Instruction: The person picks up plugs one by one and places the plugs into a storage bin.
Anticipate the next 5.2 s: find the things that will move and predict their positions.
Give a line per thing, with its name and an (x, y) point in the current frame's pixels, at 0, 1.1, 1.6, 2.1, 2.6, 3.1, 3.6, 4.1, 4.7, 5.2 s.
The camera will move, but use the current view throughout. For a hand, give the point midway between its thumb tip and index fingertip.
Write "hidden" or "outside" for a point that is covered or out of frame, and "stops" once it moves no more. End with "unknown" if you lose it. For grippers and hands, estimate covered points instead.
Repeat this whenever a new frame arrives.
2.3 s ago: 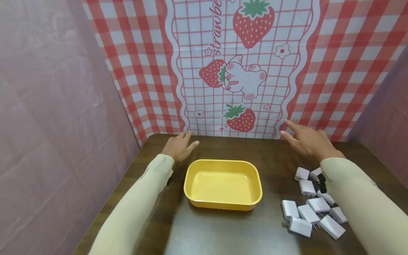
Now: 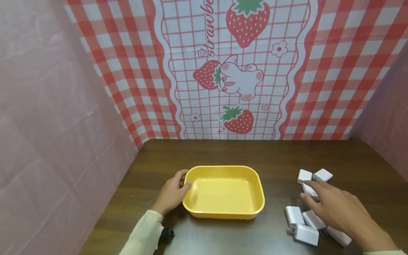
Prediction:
yellow plastic storage bin: (224, 191) (230, 191) (232, 190) (237, 189) (238, 191) stops
white charger plug: (320, 209) (320, 209) (320, 209) (322, 208) (319, 203) (313, 193) (294, 188) (274, 183) (258, 184) (247, 186)
left hand: (195, 175) (198, 174) (200, 174) (205, 173) (206, 174) (207, 173) stops
right hand: (305, 189) (314, 208) (323, 208) (322, 206) (320, 199) (312, 192) (294, 185) (273, 182) (258, 184) (247, 186)

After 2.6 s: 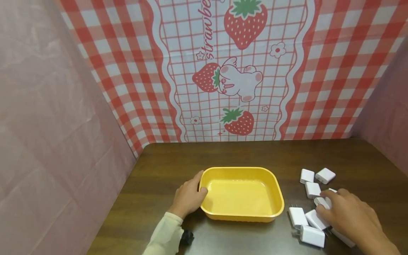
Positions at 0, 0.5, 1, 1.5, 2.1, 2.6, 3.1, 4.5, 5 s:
white charger plug: (323, 203) (316, 193) (297, 189) (277, 184) (261, 186) (250, 189) (234, 196) (221, 201) (221, 203)
right hand: (323, 199) (315, 192) (296, 186) (276, 183) (261, 186) (249, 188) (234, 196) (221, 198) (223, 195)

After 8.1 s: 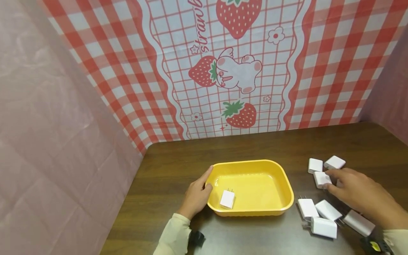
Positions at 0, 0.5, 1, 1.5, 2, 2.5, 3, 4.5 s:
white charger plug: (347, 186) (347, 186) (347, 185) (345, 186) (344, 186) (343, 186) (343, 186) (314, 182)
right hand: (328, 180) (340, 180) (347, 184) (348, 184) (347, 186) (345, 186) (344, 182) (316, 179)

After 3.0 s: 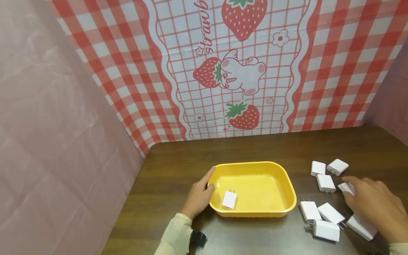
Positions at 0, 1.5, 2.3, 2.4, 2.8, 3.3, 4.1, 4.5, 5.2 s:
white charger plug: (347, 188) (318, 185) (292, 175) (290, 176) (281, 183) (276, 189) (272, 195) stops
right hand: (347, 184) (319, 181) (294, 174) (293, 174) (283, 180) (276, 187) (272, 194) (272, 196) (275, 194)

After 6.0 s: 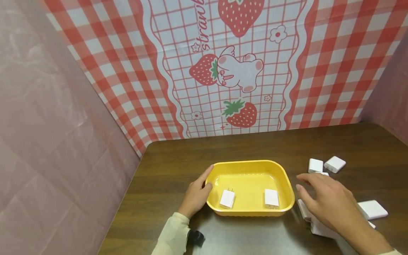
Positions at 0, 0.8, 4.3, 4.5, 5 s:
white charger plug: (372, 210) hidden (368, 209) (367, 205) (361, 202)
right hand: (300, 183) (342, 190) (369, 203) (366, 198) (360, 196)

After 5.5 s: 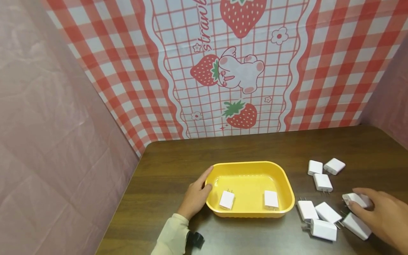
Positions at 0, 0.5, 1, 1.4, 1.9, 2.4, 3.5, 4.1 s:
white charger plug: (357, 200) (346, 195) (320, 186) (301, 185) (284, 181) (273, 183) (265, 183) (267, 182)
right hand: (355, 195) (346, 191) (319, 186) (302, 183) (285, 182) (274, 183) (268, 180) (280, 180)

